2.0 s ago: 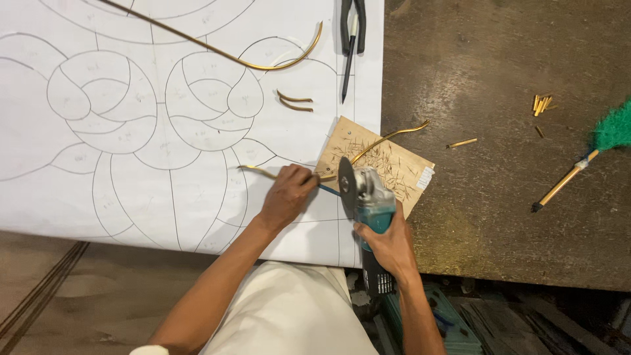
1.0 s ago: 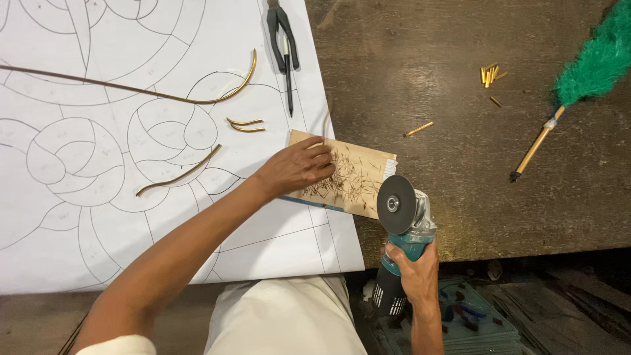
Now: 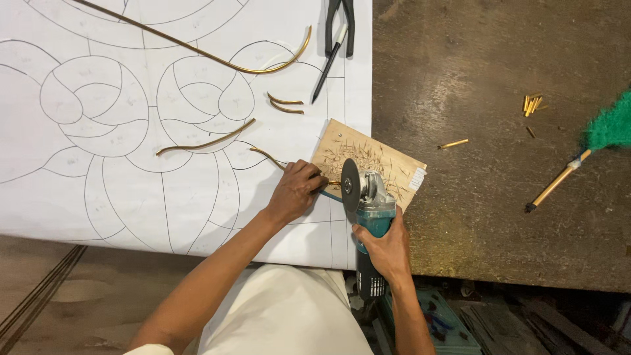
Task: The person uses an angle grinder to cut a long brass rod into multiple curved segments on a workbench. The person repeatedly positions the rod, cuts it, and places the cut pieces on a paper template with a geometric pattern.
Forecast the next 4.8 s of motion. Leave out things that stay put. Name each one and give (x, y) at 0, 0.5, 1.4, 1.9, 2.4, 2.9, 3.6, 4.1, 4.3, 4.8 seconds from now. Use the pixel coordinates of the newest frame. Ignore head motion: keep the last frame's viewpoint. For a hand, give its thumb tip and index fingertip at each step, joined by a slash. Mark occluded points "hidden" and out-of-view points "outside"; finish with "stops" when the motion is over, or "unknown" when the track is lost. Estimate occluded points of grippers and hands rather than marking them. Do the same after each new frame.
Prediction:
teal angle grinder: (373, 217) (371, 214) (368, 214) (393, 227) (355, 230) (311, 227) (305, 249) (334, 271) (345, 283) (348, 280)
wavy brass rod segment: (292, 174) (290, 176) (290, 178) (290, 177) (235, 184) (191, 195) (202, 233) (198, 252) (215, 256) (231, 253)
left hand: (319, 187)/(324, 183) (315, 191)/(324, 184) (315, 188)/(324, 185) (315, 185)/(318, 185) (256, 183)/(274, 188) (214, 197)/(231, 202) (228, 227)/(237, 230) (252, 246)/(239, 255) (270, 255)/(239, 261) (273, 253)/(280, 250)
right hand: (352, 225)/(383, 198) (353, 222)/(383, 200) (352, 219)/(385, 198) (378, 237)/(407, 211) (340, 247)/(378, 202) (295, 247)/(329, 202) (289, 269)/(338, 232) (314, 288)/(363, 250) (328, 300)/(373, 258) (338, 302)/(372, 253)

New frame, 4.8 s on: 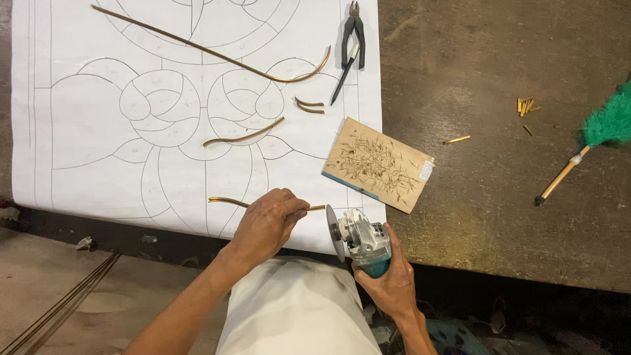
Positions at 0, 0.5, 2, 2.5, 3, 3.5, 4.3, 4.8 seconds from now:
teal angle grinder: (367, 247) (362, 237) (353, 241) (353, 241) (369, 237) (372, 237) (348, 235) (351, 237)
wavy brass rod segment: (266, 207) (263, 203) (254, 224) (255, 227) (254, 194) (256, 193) (258, 205) (256, 203)
left hand: (301, 211)/(306, 210) (298, 203)/(302, 200) (293, 205)/(292, 214) (293, 210)/(293, 218) (243, 169)/(242, 175) (260, 206)/(271, 211) (291, 205)/(294, 206) (279, 197)/(288, 204)
right hand: (357, 267)/(387, 222) (352, 258)/(383, 213) (345, 261)/(368, 217) (344, 264)/(370, 219) (353, 255)/(385, 219) (359, 253)/(390, 219) (334, 255)/(362, 212) (342, 257)/(366, 214)

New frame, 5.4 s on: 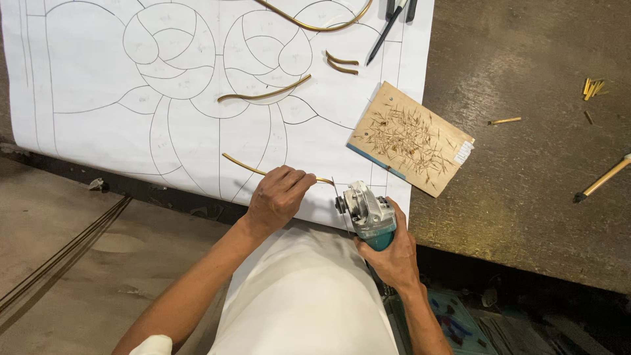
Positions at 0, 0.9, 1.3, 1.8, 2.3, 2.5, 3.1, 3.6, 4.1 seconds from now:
wavy brass rod segment: (276, 177) (299, 211) (301, 224) (260, 178) (266, 182) (266, 182) (267, 183) (264, 182) (273, 187)
left hand: (302, 173)/(309, 183) (326, 194)/(327, 197) (330, 198)/(329, 202) (276, 184)/(289, 188) (285, 188)/(291, 196) (287, 187)/(293, 195) (286, 190)/(296, 199) (287, 186)/(292, 196) (327, 195)/(290, 194)
right hand: (358, 241)/(387, 199) (367, 235)/(410, 197) (363, 231)/(410, 193) (366, 246)/(398, 202) (360, 247)/(388, 203) (362, 248)/(387, 204) (361, 247)/(388, 203) (361, 250)/(389, 204) (366, 246)/(400, 206)

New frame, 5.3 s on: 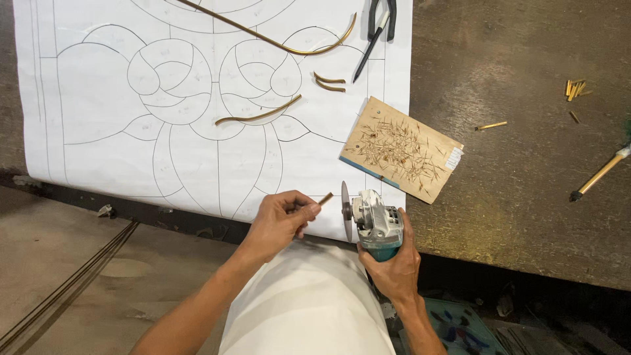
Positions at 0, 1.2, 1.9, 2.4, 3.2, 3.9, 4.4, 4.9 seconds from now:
teal angle grinder: (379, 229) (394, 228) (358, 211) (366, 213) (370, 212) (370, 227) (365, 228) (367, 223)
wavy brass rod segment: (260, 116) (266, 112) (261, 189) (254, 189) (287, 227) (255, 190) (258, 193) (282, 210)
wavy brass rod segment: (299, 214) (248, 171) stops
left hand: (318, 205)/(316, 212) (286, 110)/(292, 113) (293, 188)/(300, 192) (283, 187)/(295, 192) (316, 201)/(320, 205) (297, 191)/(299, 191) (299, 196)/(304, 193) (308, 199)/(312, 206)
right hand: (362, 247)/(403, 208) (374, 242)/(420, 218) (346, 233)/(373, 190) (352, 236)/(381, 193) (353, 231)/(397, 193) (358, 248)/(390, 204) (355, 250)/(383, 204) (355, 244)/(391, 203)

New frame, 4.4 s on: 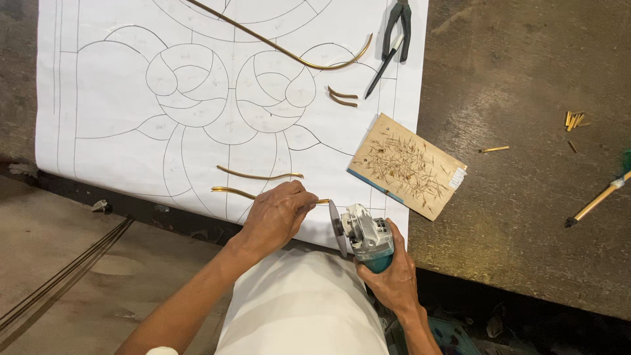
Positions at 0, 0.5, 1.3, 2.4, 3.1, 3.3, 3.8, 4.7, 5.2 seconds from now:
teal angle grinder: (370, 241) (372, 236) (368, 243) (369, 243) (389, 243) (390, 243) (394, 244) (376, 237) (373, 241)
wavy brass rod segment: (270, 200) (293, 218) (270, 225) (271, 227) (262, 151) (262, 150) (259, 131) (278, 190) (278, 190)
left hand: (309, 205)/(313, 203) (319, 209)/(321, 216) (312, 207)/(309, 217) (316, 205)/(313, 215) (279, 162)/(283, 158) (264, 135)/(251, 140) (271, 119)/(270, 124) (320, 191)/(319, 197) (310, 191)/(317, 192)
right hand: (359, 263)/(389, 219) (359, 256)/(397, 218) (358, 264)/(387, 220) (358, 264)/(385, 220) (371, 259)/(407, 225) (372, 260)/(410, 227) (376, 259)/(414, 226) (362, 257)/(395, 216) (360, 262)/(392, 219)

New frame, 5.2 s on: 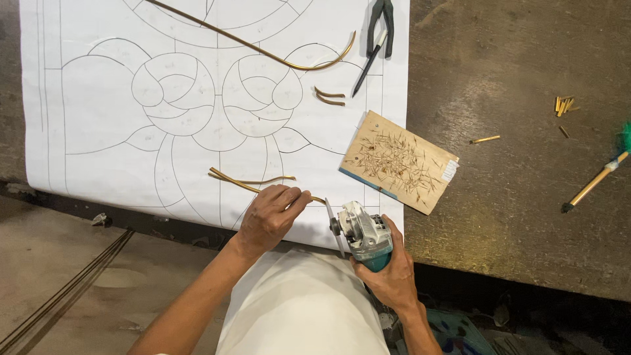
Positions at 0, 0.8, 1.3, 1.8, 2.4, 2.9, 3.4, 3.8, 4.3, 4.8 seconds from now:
teal angle grinder: (367, 239) (365, 235) (370, 233) (380, 232) (377, 229) (375, 239) (366, 238) (366, 239) (368, 240) (374, 239)
wavy brass rod segment: (267, 193) (268, 194) (268, 196) (296, 212) (297, 249) (260, 184) stops
left hand: (299, 193)/(306, 194) (303, 195)/(308, 193) (303, 192)/(309, 189) (317, 201)/(323, 198) (329, 216)/(329, 220) (289, 186)/(298, 192) (281, 198)/(292, 208) (283, 197)/(294, 205) (274, 201)/(291, 208) (300, 186)/(297, 197)
right hand: (355, 261)/(385, 215) (354, 259)/(380, 214) (359, 254)/(389, 210) (366, 254)/(405, 213) (360, 249)/(405, 213) (363, 260)/(393, 217) (357, 262)/(381, 217) (356, 262)/(381, 217) (357, 263)/(384, 218) (358, 263)/(391, 219)

